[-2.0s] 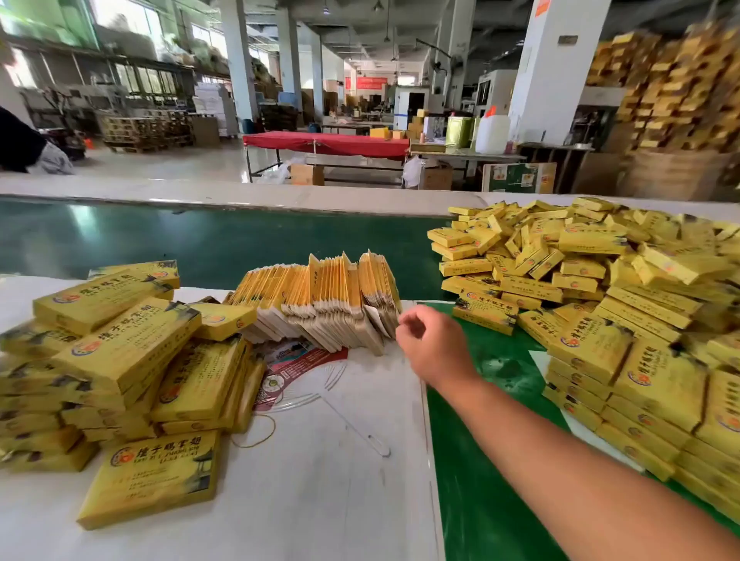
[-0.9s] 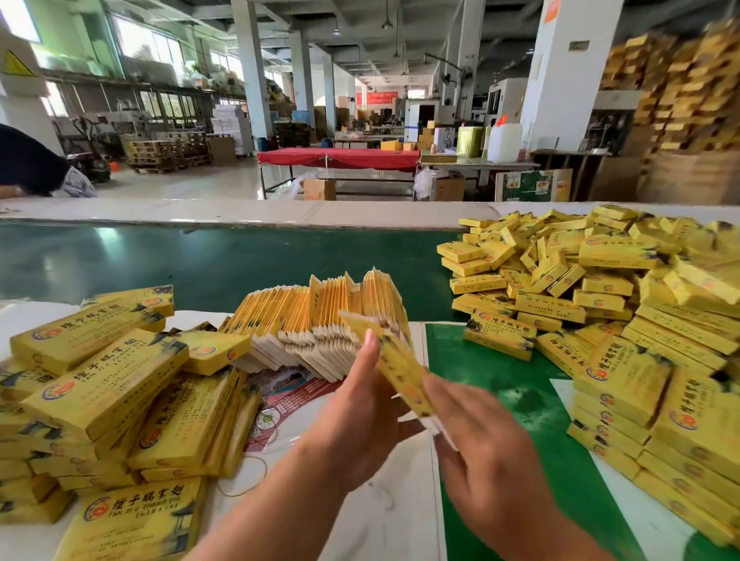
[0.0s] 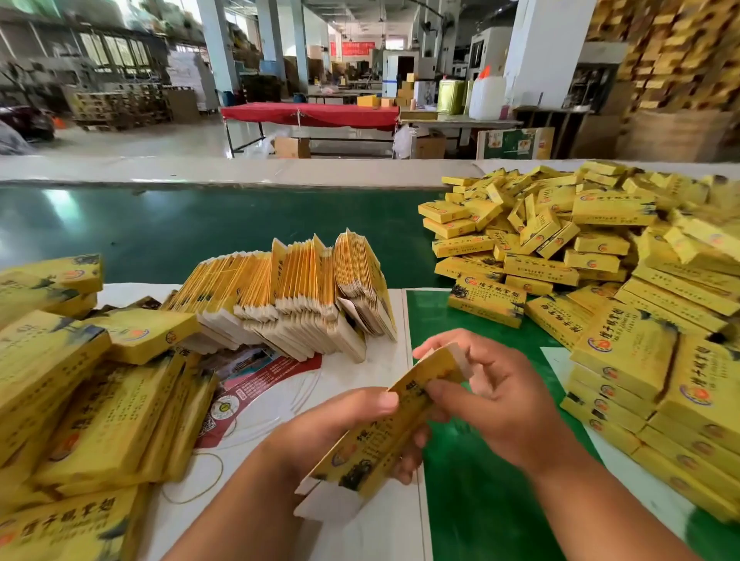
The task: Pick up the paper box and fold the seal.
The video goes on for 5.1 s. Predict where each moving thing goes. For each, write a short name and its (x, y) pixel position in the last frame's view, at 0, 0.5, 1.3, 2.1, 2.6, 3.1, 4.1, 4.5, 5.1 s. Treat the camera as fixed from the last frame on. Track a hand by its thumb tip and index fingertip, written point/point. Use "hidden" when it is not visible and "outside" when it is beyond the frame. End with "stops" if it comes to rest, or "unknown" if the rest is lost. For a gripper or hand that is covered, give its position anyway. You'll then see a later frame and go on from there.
yellow paper box: (382, 430) (398, 435) (405, 390) (420, 385) (417, 395) (435, 427) (412, 428) (414, 429) (409, 449)
left hand: (427, 409)/(449, 431) (410, 376)/(438, 367) (386, 351)/(409, 367) (408, 367)/(411, 369) (400, 364)/(424, 353) (414, 375)/(412, 357) (445, 429)/(461, 389) (426, 413)/(446, 396) (409, 372)/(405, 363)
right hand: (423, 380)/(417, 368) (452, 384)/(427, 401) (429, 359)/(415, 383) (447, 348)/(433, 334) (446, 357)/(443, 334) (451, 358)/(449, 375) (449, 344)/(429, 328) (445, 354)/(441, 312) (430, 364)/(420, 364)

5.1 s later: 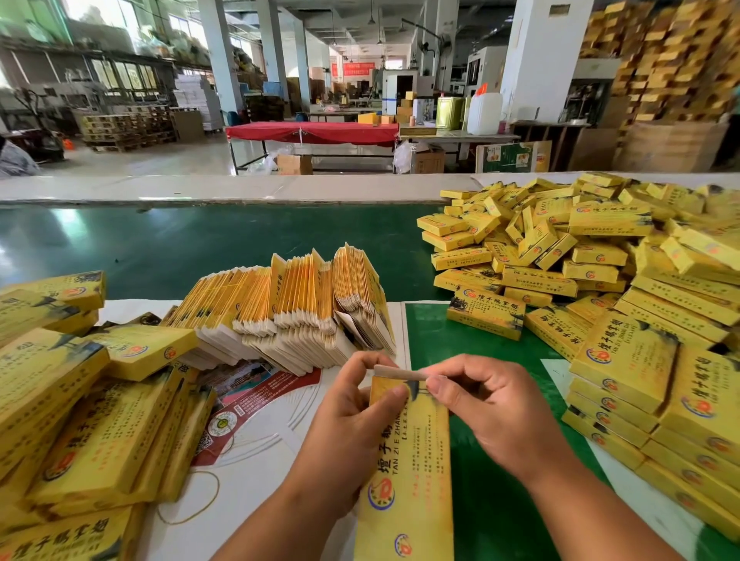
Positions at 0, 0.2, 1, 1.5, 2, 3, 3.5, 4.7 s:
yellow paper box: (407, 465) (405, 466) (403, 406) (406, 405) (406, 425) (403, 406) (401, 410) (399, 392)
left hand: (406, 386)/(402, 377) (407, 386)/(401, 387) (452, 448)/(395, 362) (434, 443)/(394, 349) (456, 445)/(391, 322) (391, 391)/(384, 353) (386, 384)/(384, 353) (444, 423)/(400, 356)
right hand: (427, 377)/(417, 378) (441, 361)/(417, 380) (416, 379)/(420, 389) (420, 377)/(417, 391) (425, 371)/(415, 363) (431, 381)/(429, 350) (430, 376)/(441, 341) (422, 371)/(430, 377)

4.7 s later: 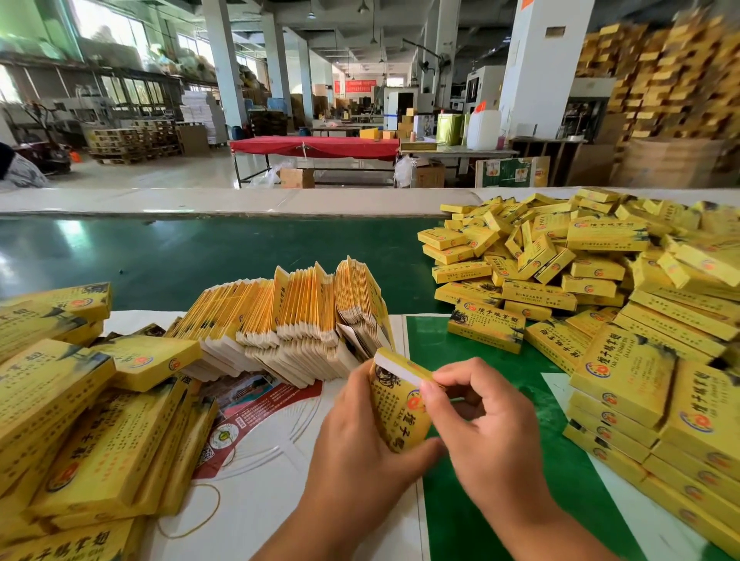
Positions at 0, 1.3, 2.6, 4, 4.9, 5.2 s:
yellow paper box: (400, 405) (404, 411) (435, 352) (534, 388) stops
yellow paper box: hidden hidden hidden hidden (372, 317) (422, 293)
left hand: (445, 436)/(402, 369) (427, 411)/(409, 340) (398, 394)/(393, 388) (400, 400)/(400, 414) (386, 409)/(396, 414) (378, 400)/(390, 408)
right hand: (423, 383)/(431, 390) (422, 385)/(417, 364) (450, 352)/(451, 338) (418, 371)/(423, 333) (387, 353)/(400, 368) (471, 317)/(476, 330)

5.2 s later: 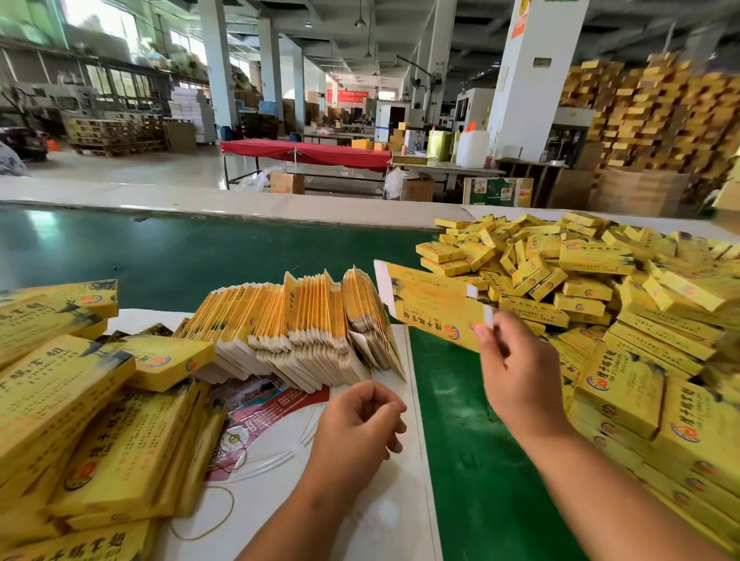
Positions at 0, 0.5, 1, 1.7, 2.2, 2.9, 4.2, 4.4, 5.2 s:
yellow paper box: (435, 305) (430, 374) (423, 482) (418, 488) (415, 448) (413, 436) (413, 427) (441, 449) (432, 457)

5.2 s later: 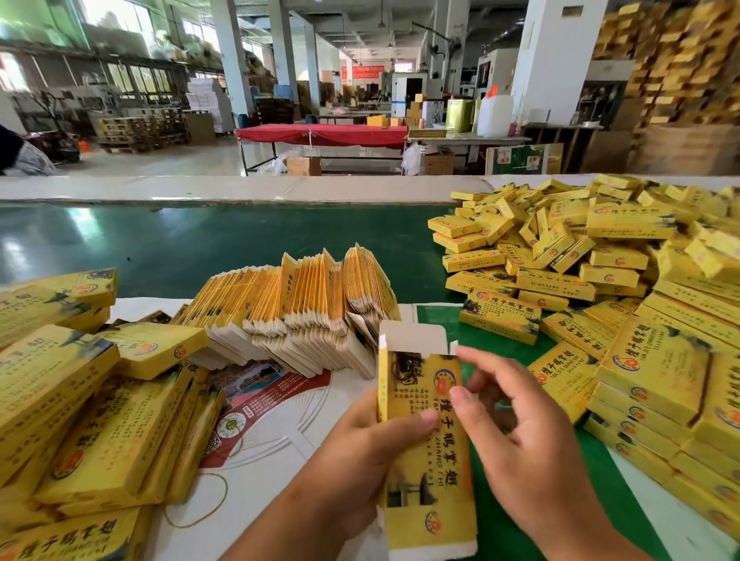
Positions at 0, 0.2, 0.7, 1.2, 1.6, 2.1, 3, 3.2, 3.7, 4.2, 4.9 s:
yellow paper box: (425, 445) (426, 448) (435, 459) (470, 488) (439, 480) (442, 490) (434, 421) (436, 412) (428, 410) (425, 419) (421, 413)
left hand: (445, 427)/(454, 397) (444, 431)/(449, 402) (441, 410)/(418, 345) (458, 430)/(451, 423) (425, 406)/(413, 344) (420, 392)/(436, 394) (490, 472)/(430, 381) (463, 460)/(427, 372) (459, 450)/(413, 352) (468, 459)/(435, 365) (420, 399)/(419, 381)
right hand: (459, 393)/(449, 351) (463, 397)/(475, 349) (469, 398)/(460, 400) (470, 381)/(488, 429) (446, 409)/(450, 355) (459, 405)/(446, 386) (455, 382)/(455, 397) (461, 377)/(456, 393) (456, 383)/(445, 391) (439, 395)/(423, 363) (475, 367)/(460, 369)

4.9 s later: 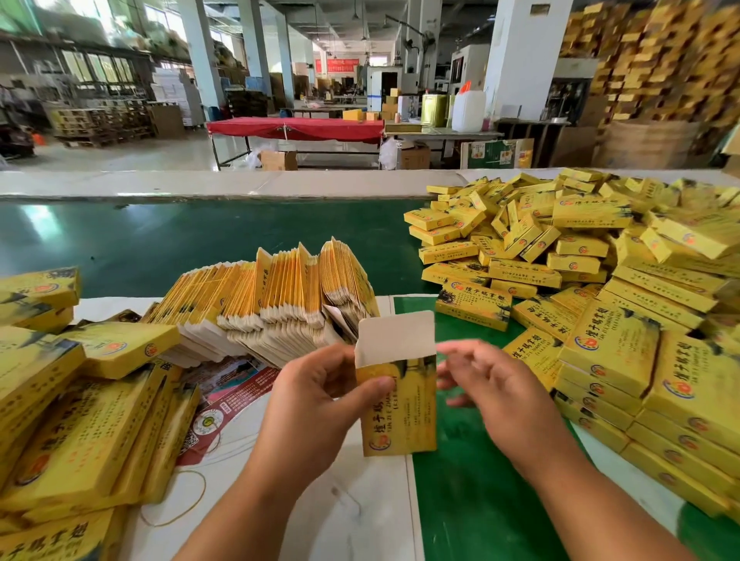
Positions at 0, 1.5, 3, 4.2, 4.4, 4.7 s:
yellow paper box: (397, 399) (402, 411) (418, 400) (402, 398) (394, 395) (397, 404)
left hand: (394, 385)/(394, 368) (383, 378)/(385, 351) (452, 447)/(412, 347) (444, 434)/(403, 348) (440, 421)/(395, 359) (437, 401)/(398, 359)
right hand: (447, 352)/(433, 355) (429, 384)/(421, 347) (438, 363)/(442, 385) (423, 380)/(412, 372) (414, 384)/(402, 365) (421, 372)/(415, 359)

